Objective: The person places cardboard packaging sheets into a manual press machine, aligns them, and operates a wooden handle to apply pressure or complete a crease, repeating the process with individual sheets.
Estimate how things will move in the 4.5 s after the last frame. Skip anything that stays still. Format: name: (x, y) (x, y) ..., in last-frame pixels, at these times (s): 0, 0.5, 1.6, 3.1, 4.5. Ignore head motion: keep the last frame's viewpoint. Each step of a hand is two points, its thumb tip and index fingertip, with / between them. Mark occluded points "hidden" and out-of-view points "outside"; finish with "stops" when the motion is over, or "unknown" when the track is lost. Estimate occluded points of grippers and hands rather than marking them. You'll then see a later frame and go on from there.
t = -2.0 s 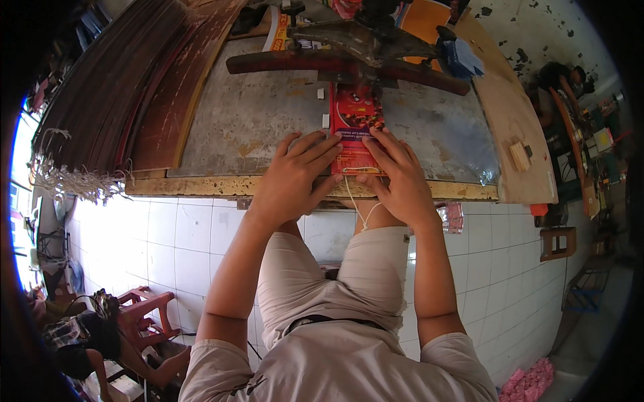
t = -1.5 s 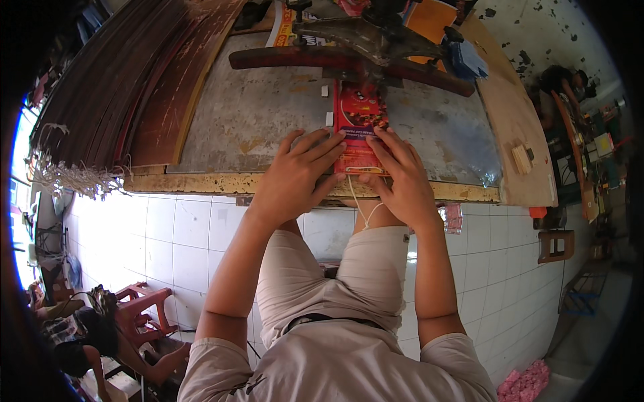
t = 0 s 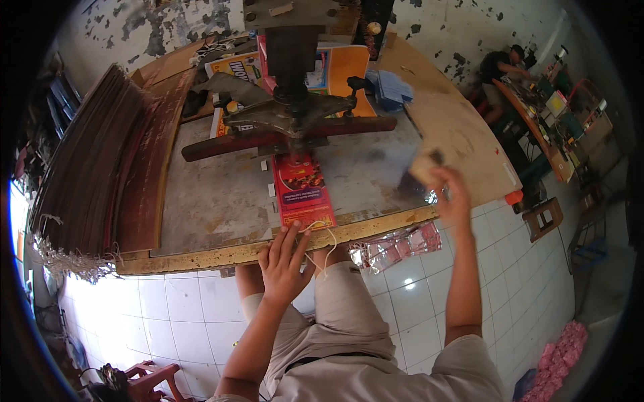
wooden block with metal plate: (429, 169) (331, 203) (331, 203) (329, 232) (327, 232)
left hand: (306, 256)/(306, 231) (304, 255)/(305, 230) (306, 259)/(303, 231) (335, 264)/(317, 212) (328, 275)/(313, 226)
right hand: (429, 188)/(432, 173) (389, 194)/(389, 176) (404, 170)/(405, 161) (349, 229)/(340, 199) (343, 244)/(341, 213)

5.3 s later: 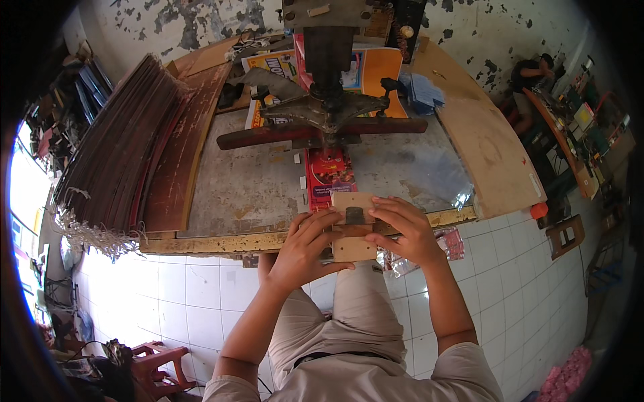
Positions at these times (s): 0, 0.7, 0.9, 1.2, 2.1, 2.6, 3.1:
wooden block with metal plate: (353, 227) (353, 227) (353, 227) (352, 226) (353, 226) (382, 207) (375, 215)
left hand: (350, 267)/(341, 236) (351, 265)/(341, 236) (351, 265)/(341, 235) (351, 265)/(341, 236) (353, 267)/(341, 233) (342, 246)/(333, 213) (367, 250)/(355, 212)
right hand: (367, 240)/(371, 212) (366, 241)/(370, 215) (367, 241)/(371, 215) (367, 240)/(371, 214) (363, 270)/(363, 246) (382, 253)/(391, 231) (383, 259)/(384, 232)

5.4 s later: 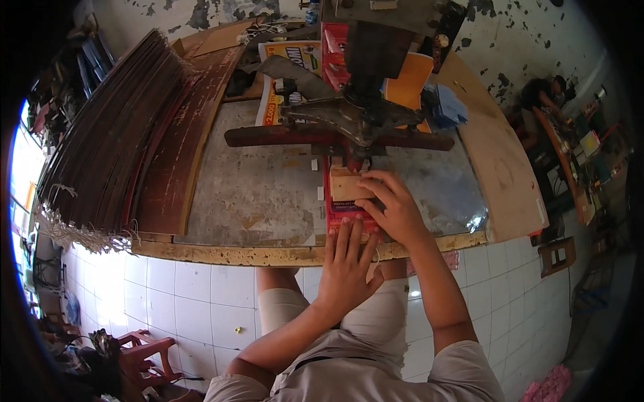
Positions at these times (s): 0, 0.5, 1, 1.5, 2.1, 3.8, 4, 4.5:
red printed cardboard strip: (349, 209) (350, 212) (363, 200) stops
wooden block with metal plate: (349, 185) (350, 185) (349, 184) (350, 184) (366, 225) (507, 190) stops
left hand: (377, 268)/(373, 231) (359, 262)/(360, 231) (311, 198)/(324, 171) (310, 201)/(322, 171) (320, 262)/(326, 247) (312, 265)/(307, 249) stops
right hand: (359, 205)/(361, 185) (357, 209)/(361, 183) (356, 207)/(361, 182) (356, 207)/(361, 182) (380, 259)/(385, 237) (506, 200)/(513, 192) (507, 199)/(514, 192) (391, 244)/(397, 218)

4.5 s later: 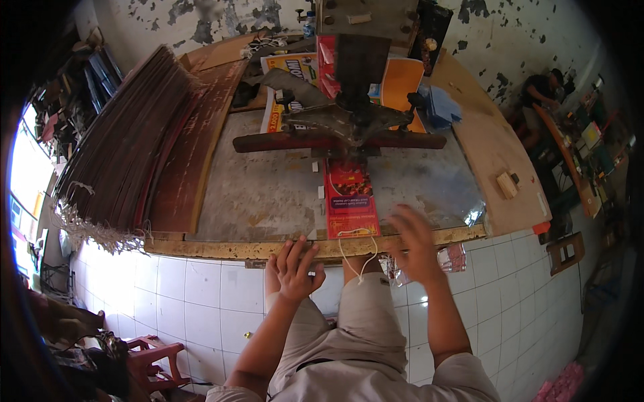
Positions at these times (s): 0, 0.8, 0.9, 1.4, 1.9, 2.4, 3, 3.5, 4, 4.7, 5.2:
red printed cardboard strip: (350, 193) (363, 192) (383, 191) (439, 223) (513, 308) (504, 289) (452, 285) stops
red printed cardboard strip: hidden hidden hidden hidden hidden hidden hidden hidden hidden (93, 127) (77, 127)
left hand: (318, 262)/(314, 246) (318, 257)/(314, 240) (316, 257)/(312, 241) (313, 258)/(306, 242) (311, 259)/(302, 241) (306, 262)/(294, 243) (298, 264)/(285, 245) (104, 152)/(93, 142) (71, 153)/(60, 144) (59, 176)/(63, 172) (45, 161)/(52, 156)
right hand: (391, 239)/(395, 214) (374, 240)/(369, 212) (404, 238)/(395, 213) (478, 282)/(478, 269) unknown

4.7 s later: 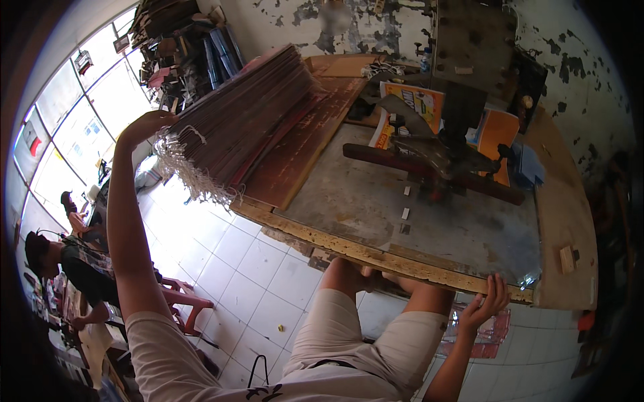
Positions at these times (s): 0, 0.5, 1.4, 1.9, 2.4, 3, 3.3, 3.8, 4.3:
red printed cardboard strip: (216, 92) (205, 87) (364, 247) (457, 327) (413, 292) stops
left hand: (172, 118)/(175, 117) (166, 100)/(172, 100) (313, 336)/(327, 311) (392, 263)/(391, 259) (406, 248)/(412, 226) (404, 252)/(413, 228) stops
right hand: (481, 294)/(491, 277) (477, 305)/(487, 283) (401, 332)/(413, 287) (458, 393)/(480, 356) (406, 354)/(435, 320) (432, 258)/(444, 234) (432, 258)/(445, 233) unknown

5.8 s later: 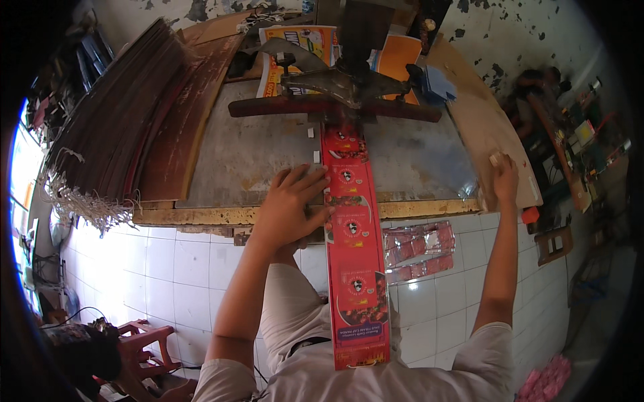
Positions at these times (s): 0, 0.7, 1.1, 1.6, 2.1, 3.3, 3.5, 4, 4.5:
wooden block with metal plate: (498, 161) (361, 201) stops
red printed cardboard strip: (354, 236) (350, 249) stops
clear plastic sheet: hidden hidden (446, 171) (443, 167) (444, 163) (443, 150) (456, 149) (416, 148) (380, 174)
left hand: (329, 210)/(328, 179) (323, 209)/(322, 180) (321, 206)/(322, 178) (320, 206)/(320, 179) (321, 207)/(320, 179) (322, 205)/(322, 178) (324, 200)/(321, 167) (371, 186)/(362, 172) (353, 176)/(347, 174)
right hand: (496, 164)/(501, 152) (368, 242)/(362, 224) (439, 171)/(443, 158) (436, 167)/(441, 148) (436, 167)/(448, 153) (464, 160)/(474, 128) (464, 162)/(474, 127) (454, 154)/(461, 127) (402, 168)/(401, 150)

